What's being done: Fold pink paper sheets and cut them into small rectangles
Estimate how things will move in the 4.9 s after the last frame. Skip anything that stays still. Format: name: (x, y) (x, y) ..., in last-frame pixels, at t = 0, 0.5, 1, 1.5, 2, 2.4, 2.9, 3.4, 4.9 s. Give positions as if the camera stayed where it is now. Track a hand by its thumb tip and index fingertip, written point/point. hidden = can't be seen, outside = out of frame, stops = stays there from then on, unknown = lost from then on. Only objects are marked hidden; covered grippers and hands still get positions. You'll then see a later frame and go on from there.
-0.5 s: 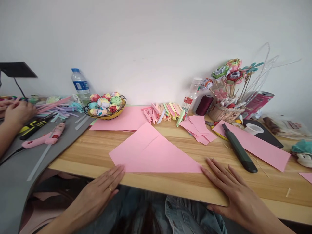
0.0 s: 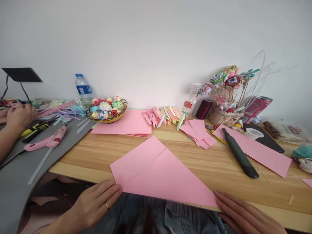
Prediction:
pink paper sheet: (156, 174) (166, 176) (161, 126) (179, 158) (170, 164) (170, 148) (169, 147) (170, 146) (173, 145)
left hand: (108, 201)/(123, 191) (126, 160)/(128, 160) (137, 113)/(130, 94) (142, 146)/(147, 148) (140, 157)/(146, 158) (142, 152)/(140, 156) (144, 149)/(139, 153) (144, 147)/(141, 150) (146, 147)/(153, 147)

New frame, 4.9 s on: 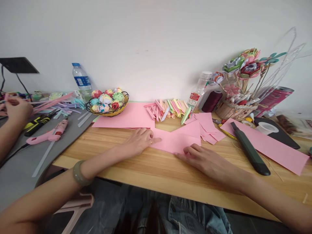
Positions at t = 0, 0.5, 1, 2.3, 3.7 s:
pink paper sheet: (178, 140) (177, 140) (177, 141) (177, 148) (139, 117)
dark green utility knife: (251, 151) (251, 151) (251, 151) (247, 144) (195, 108)
left hand: (150, 142)/(157, 141) (156, 147)/(171, 151) (144, 147)/(158, 148) (168, 148)/(167, 135) (138, 124)/(133, 126)
right hand: (191, 161)/(175, 155) (191, 158)/(173, 153) (205, 169)/(187, 159) (241, 154)/(246, 138) (195, 117)/(197, 116)

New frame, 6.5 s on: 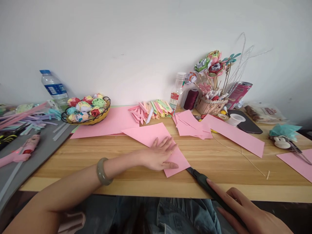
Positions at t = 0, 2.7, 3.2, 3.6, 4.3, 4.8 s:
pink paper sheet: (156, 140) (160, 144) (163, 149) (165, 154) hidden hidden
dark green utility knife: hidden hidden hidden hidden (205, 188) (200, 177)
left hand: (180, 169)/(177, 146) (170, 182)/(174, 164) unknown

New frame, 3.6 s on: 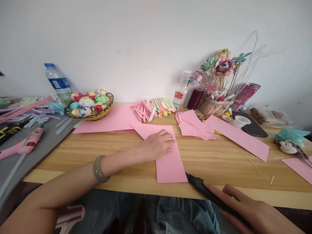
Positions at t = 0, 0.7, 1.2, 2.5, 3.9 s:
pink paper sheet: (167, 153) hidden hidden (166, 151) (150, 139)
dark green utility knife: hidden (207, 189) (202, 178) (182, 138) (198, 144)

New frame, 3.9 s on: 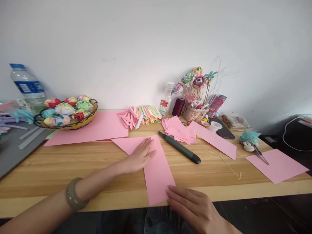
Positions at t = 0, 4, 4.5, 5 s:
pink paper sheet: (136, 147) (155, 161) (153, 161) (151, 161)
teal keychain with keys: (250, 142) hidden (230, 123) (230, 123)
left hand: (156, 150)/(152, 140) (149, 143)/(152, 140) (143, 155)/(145, 139) (149, 152)/(149, 135)

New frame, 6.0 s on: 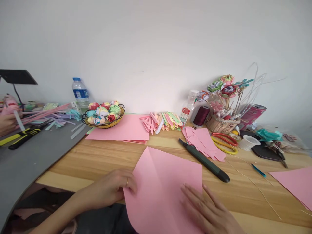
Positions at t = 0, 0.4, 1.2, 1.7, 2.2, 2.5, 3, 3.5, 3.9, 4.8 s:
pink paper sheet: (163, 192) (174, 182) (175, 189) (180, 172) (179, 133) (181, 139) (181, 144) (178, 144) (181, 140) (180, 140)
left hand: (133, 191)/(140, 196) (141, 180)/(133, 193) (149, 176)/(152, 163) (156, 162)/(158, 159) (159, 130)/(158, 128) (161, 135)/(159, 131) (164, 137)/(160, 134) (161, 132)/(154, 133) (162, 135)/(157, 133) (160, 133)/(155, 133)
right hand: (196, 218)/(180, 198) (204, 201)/(197, 188) (207, 203)/(204, 196) (216, 172)/(217, 156) (203, 128)/(197, 126) (200, 132)/(198, 127) (203, 131)/(198, 131) (202, 134)/(197, 131) (205, 132)/(202, 134) (204, 134)/(201, 129)

